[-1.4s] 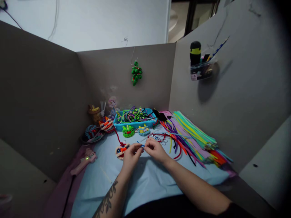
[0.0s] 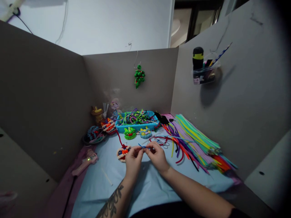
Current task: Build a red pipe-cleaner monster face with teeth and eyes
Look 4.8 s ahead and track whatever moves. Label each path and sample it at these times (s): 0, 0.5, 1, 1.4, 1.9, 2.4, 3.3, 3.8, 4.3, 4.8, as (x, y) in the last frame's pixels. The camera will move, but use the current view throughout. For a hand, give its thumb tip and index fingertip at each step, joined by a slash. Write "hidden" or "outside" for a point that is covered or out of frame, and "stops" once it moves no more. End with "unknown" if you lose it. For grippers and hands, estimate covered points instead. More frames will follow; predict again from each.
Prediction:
right hand: (145, 149)/(146, 149) (145, 148)/(146, 151) (145, 153)/(148, 152) (147, 150)/(149, 150) (146, 149)/(150, 148) (146, 152)/(149, 147) (149, 154)/(150, 146) (145, 148)/(148, 150) stops

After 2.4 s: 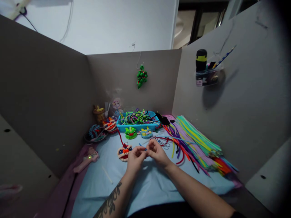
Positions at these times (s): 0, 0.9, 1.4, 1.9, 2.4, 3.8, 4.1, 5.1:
right hand: (147, 151)/(150, 147) (150, 154)/(151, 146) (146, 148)/(148, 150) (147, 148)/(148, 148) (148, 148)/(146, 148) (149, 149)/(148, 151) stops

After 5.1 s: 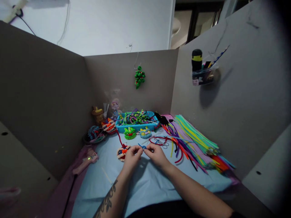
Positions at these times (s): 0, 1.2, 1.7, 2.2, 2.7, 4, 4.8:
blue coiled pipe-cleaner eye: (144, 147) (116, 145) (120, 145) (120, 145) (120, 145) (124, 144) (126, 147)
left hand: (143, 149)/(142, 152) (115, 143)/(115, 146) (118, 144)/(119, 147) (118, 144)/(119, 146) (118, 143)/(118, 145) (122, 144)/(123, 144) (125, 147)/(127, 147)
right hand: (144, 150)/(147, 152) (128, 147)/(127, 147) (128, 148)/(127, 148) (128, 146)/(125, 146) (125, 149)/(124, 149) (127, 143)/(126, 145) (127, 145)/(128, 143)

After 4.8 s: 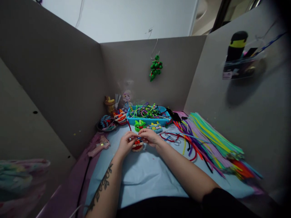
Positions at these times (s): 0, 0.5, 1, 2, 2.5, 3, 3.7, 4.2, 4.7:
left hand: (137, 138)/(139, 137) (134, 136)/(136, 137) (132, 137)/(135, 134) (132, 137)/(134, 135) (131, 139)/(133, 138) (131, 139)/(133, 139) (132, 139)/(133, 138) (132, 139)/(133, 136) (133, 138)/(132, 134)

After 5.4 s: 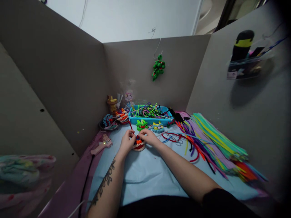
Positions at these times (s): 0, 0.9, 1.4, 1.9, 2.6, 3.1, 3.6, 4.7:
blue coiled pipe-cleaner eye: (137, 137) (146, 135) (160, 136) (160, 138) stops
left hand: (135, 137)/(134, 133) (147, 136)/(144, 134) (159, 137)/(158, 138) (161, 139)/(158, 140) (158, 139)/(157, 141) (156, 140)/(158, 140) stops
right hand: (140, 136)/(140, 138) (149, 134)/(149, 136) (163, 136)/(161, 136) (161, 139)/(162, 141) (161, 141)/(160, 140) stops

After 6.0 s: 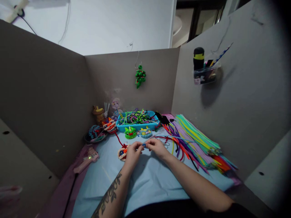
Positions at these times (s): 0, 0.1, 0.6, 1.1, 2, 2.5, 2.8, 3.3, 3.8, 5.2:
left hand: (144, 146)/(144, 147) (143, 146)/(144, 147) (144, 147)/(145, 144) (145, 147)/(145, 151) (144, 148)/(144, 152) (144, 146)/(143, 149) (145, 147)/(144, 150) (145, 150)/(145, 152) (146, 149)/(146, 153) (143, 147)/(143, 151)
right hand: (145, 145)/(145, 146) (145, 145)/(146, 147) (145, 146)/(147, 148) (145, 148)/(148, 150) (147, 147)/(146, 149) (145, 147)/(146, 148) (146, 148)/(149, 151) stops

